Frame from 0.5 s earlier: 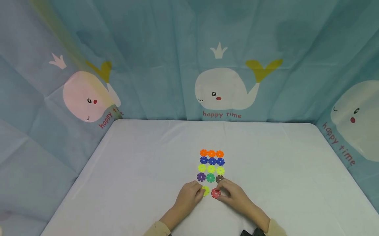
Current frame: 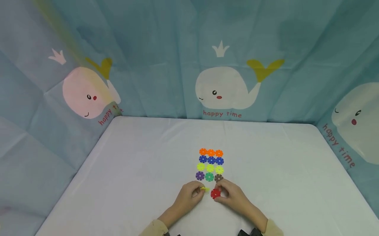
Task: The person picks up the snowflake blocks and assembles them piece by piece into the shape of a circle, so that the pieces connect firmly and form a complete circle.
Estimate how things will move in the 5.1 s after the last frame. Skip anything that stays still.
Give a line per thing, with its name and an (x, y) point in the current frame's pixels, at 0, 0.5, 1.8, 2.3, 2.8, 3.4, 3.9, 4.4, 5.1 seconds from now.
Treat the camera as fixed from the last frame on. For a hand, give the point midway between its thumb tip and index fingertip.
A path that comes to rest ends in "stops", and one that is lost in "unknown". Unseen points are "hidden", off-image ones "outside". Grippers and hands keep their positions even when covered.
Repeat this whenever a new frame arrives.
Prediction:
yellow snowflake block: (205, 189) (205, 188) (207, 190) (207, 191) (206, 191) (205, 191) (203, 190) (196, 189) (189, 186)
red snowflake block: (216, 193) (216, 186) (214, 189) (213, 189) (212, 186) (211, 187) (205, 182) (197, 180) (196, 182)
left hand: (201, 192) (202, 190) (204, 192) (204, 193) (203, 190) (203, 191) (199, 190) (193, 184) (192, 181)
right hand: (211, 196) (214, 187) (210, 188) (210, 188) (214, 180) (213, 182) (198, 178) (196, 190) (200, 180)

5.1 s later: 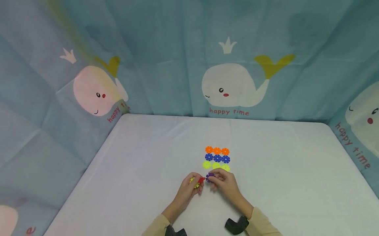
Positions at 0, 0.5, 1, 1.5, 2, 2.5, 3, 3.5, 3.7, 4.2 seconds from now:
red snowflake block: (201, 180) (201, 182) (200, 183) (200, 185) (195, 182) stops
purple snowflake block: (210, 177) (208, 179) (206, 180) (203, 177) (199, 176) stops
yellow snowflake block: (207, 165) (207, 165) (207, 165) (207, 165) (206, 165) (206, 171) (204, 171) (204, 171) (203, 171) (203, 174)
right hand: (206, 178) (205, 176) (204, 181) (200, 177) (202, 170) (201, 172) stops

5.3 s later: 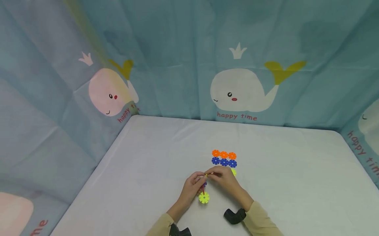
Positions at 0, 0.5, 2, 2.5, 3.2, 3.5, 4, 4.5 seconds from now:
yellow snowflake block: (204, 197) (202, 195) (200, 193) (198, 193) (197, 195) (198, 194) (199, 201) (200, 204)
blue snowflake block: (216, 161) (216, 161) (216, 166) (214, 172) (212, 175) (211, 173) (208, 175) (208, 176)
right hand: (203, 176) (206, 176) (213, 165) (210, 172) (209, 174) (208, 172) (207, 175) (211, 157)

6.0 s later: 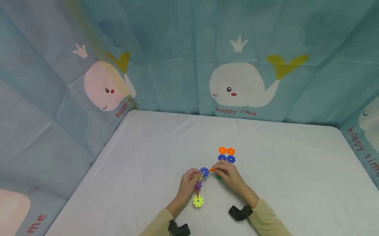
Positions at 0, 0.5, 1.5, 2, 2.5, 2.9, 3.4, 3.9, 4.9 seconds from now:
yellow snowflake block: (198, 201) (199, 202) (198, 203) (204, 204) (207, 203) (208, 205) stops
red snowflake block: (198, 193) (199, 194) (197, 194) (201, 198) (204, 197) (203, 198) stops
purple snowflake block: (198, 186) (199, 186) (197, 187) (199, 190) (199, 190) (199, 191) stops
yellow snowflake block: (201, 178) (201, 178) (200, 179) (200, 182) (200, 182) (200, 183) stops
green snowflake block: (219, 177) (219, 177) (219, 177) (219, 177) (219, 174) (219, 174) (217, 169) stops

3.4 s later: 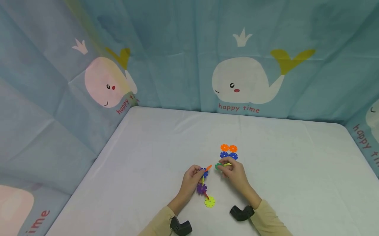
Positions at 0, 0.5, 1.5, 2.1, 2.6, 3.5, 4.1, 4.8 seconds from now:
yellow snowflake block: (210, 202) (208, 203) (210, 205) (209, 207) (212, 211) (214, 212) stops
red snowflake block: (207, 196) (205, 196) (206, 198) (206, 201) (208, 203) (209, 206) stops
purple snowflake block: (202, 188) (201, 189) (203, 191) (202, 193) (204, 196) (203, 199) stops
yellow snowflake block: (203, 180) (203, 181) (203, 183) (203, 184) (204, 188) (202, 190) stops
blue snowflake block: (205, 173) (205, 173) (206, 176) (206, 178) (205, 181) (203, 183) stops
orange snowflake block: (209, 168) (210, 169) (210, 171) (210, 173) (208, 175) stops
green snowflake block: (219, 167) (218, 165) (216, 167) (215, 170) (212, 169) (210, 170) stops
yellow snowflake block: (223, 163) (223, 163) (223, 163) (223, 163) (223, 163) (223, 163) (222, 166) (218, 170)
right hand: (215, 167) (214, 164) (213, 166) (212, 168) (211, 167) (222, 170) (219, 171) (215, 171)

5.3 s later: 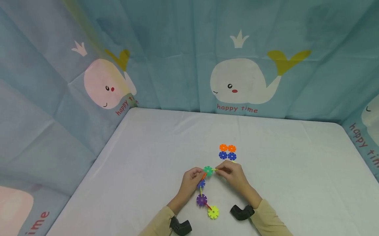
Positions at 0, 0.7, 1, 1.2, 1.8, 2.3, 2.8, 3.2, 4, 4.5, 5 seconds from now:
yellow snowflake block: (213, 212) (215, 212) (214, 214) (212, 215) (213, 212) (212, 214) (211, 214) (214, 214) (220, 208) stops
yellow snowflake block: (216, 170) (215, 171) (216, 173) (216, 173) (216, 171) (215, 172) (215, 174) (215, 170) (208, 166) stops
blue snowflake block: (223, 155) (223, 155) (223, 155) (223, 155) (223, 155) (223, 155) (223, 155) (223, 155) (221, 159) (221, 159) (217, 162)
right hand: (213, 173) (213, 174) (213, 174) (212, 175) (213, 171) (212, 174) (211, 176) (212, 172) (220, 163) (218, 161) (214, 162)

